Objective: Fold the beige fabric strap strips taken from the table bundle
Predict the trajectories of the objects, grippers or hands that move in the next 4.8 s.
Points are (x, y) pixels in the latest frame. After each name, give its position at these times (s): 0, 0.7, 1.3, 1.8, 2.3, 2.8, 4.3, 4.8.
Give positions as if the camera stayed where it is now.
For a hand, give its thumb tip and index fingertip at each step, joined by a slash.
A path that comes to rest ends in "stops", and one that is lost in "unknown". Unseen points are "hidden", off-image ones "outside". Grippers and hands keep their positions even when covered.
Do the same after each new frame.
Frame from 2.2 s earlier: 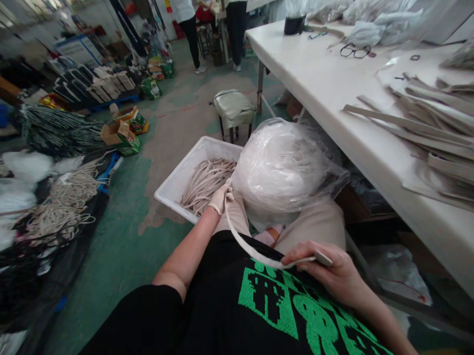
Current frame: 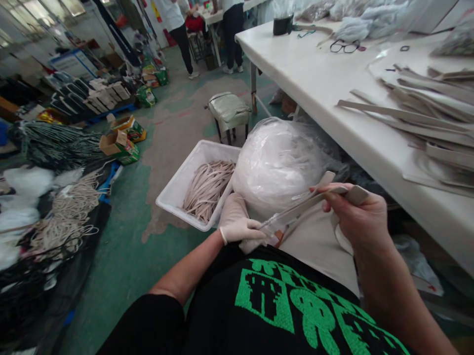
beige fabric strap: (285, 217) (171, 192) hidden hidden hidden hidden hidden hidden
beige fabric strap: (354, 197) (317, 223) (340, 247) (346, 247) (349, 250) (352, 248) (308, 203) (306, 170)
narrow clear plastic sleeve: hidden hidden hidden hidden hidden hidden (276, 198) (215, 174)
left hand: (269, 239)/(272, 238) (148, 173)/(122, 152) (265, 199)/(268, 185) (290, 202)/(294, 203) (272, 169)/(268, 156) (257, 158)/(257, 157) (268, 230)/(270, 229) (187, 174)/(190, 172)
right hand: (320, 191)/(317, 193) (311, 220)/(307, 219) (302, 226)/(293, 224) (299, 225)/(297, 232) (312, 218)/(305, 225) (317, 216)/(306, 221) (293, 157)/(295, 164) (299, 166)/(286, 173)

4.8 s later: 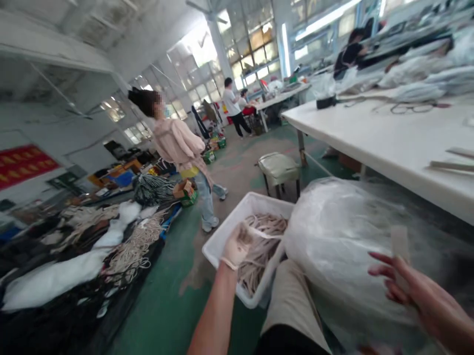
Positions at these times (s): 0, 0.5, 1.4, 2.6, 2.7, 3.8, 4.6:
beige fabric strap: (401, 254) (419, 296) outside outside outside outside (353, 325)
narrow clear plastic sleeve: (267, 235) (269, 249) (274, 279) (271, 275) (271, 276) (266, 279) (274, 257)
left hand: (238, 230)/(242, 228) (239, 248)/(240, 245) (295, 272)/(300, 274) (299, 282)/(307, 280) (299, 282)/(306, 279) (296, 282)/(299, 276) (308, 283)/(310, 284)

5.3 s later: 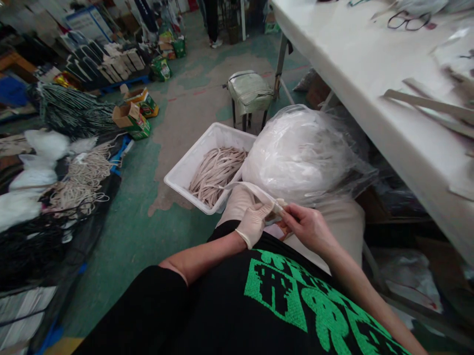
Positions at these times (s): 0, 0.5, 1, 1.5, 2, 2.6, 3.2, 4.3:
beige fabric strap: (268, 200) (274, 203) (280, 208) (282, 210) (282, 222) (272, 237) (281, 249) (248, 191)
narrow clear plastic sleeve: (241, 184) (248, 186) (253, 185) (256, 186) (258, 202) (263, 167) (279, 246) (241, 190)
left hand: (271, 197)/(272, 198) (275, 198)/(274, 198) (273, 197)/(276, 196) (276, 199)/(281, 197) (278, 206)/(294, 228) (274, 180)/(279, 181) (304, 220)/(305, 213) (213, 161)/(212, 155)
right hand: (282, 214)/(285, 225) (286, 216)/(289, 228) (308, 214)/(297, 212) (303, 242)/(293, 234) (325, 222)/(307, 229) (334, 221)/(318, 226) (341, 194)/(321, 193) (351, 219)/(345, 216)

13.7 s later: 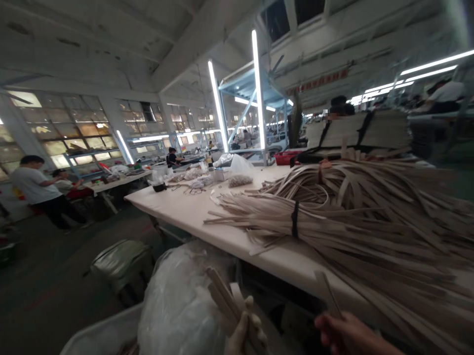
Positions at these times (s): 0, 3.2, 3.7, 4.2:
handful of beige fabric straps: (233, 311) (257, 345) (249, 326) hidden
left hand: (250, 310)/(251, 300) outside outside (188, 313)/(185, 309)
right hand: (309, 306)/(310, 318) (238, 329)/(243, 341) (223, 327)/(228, 327) unknown

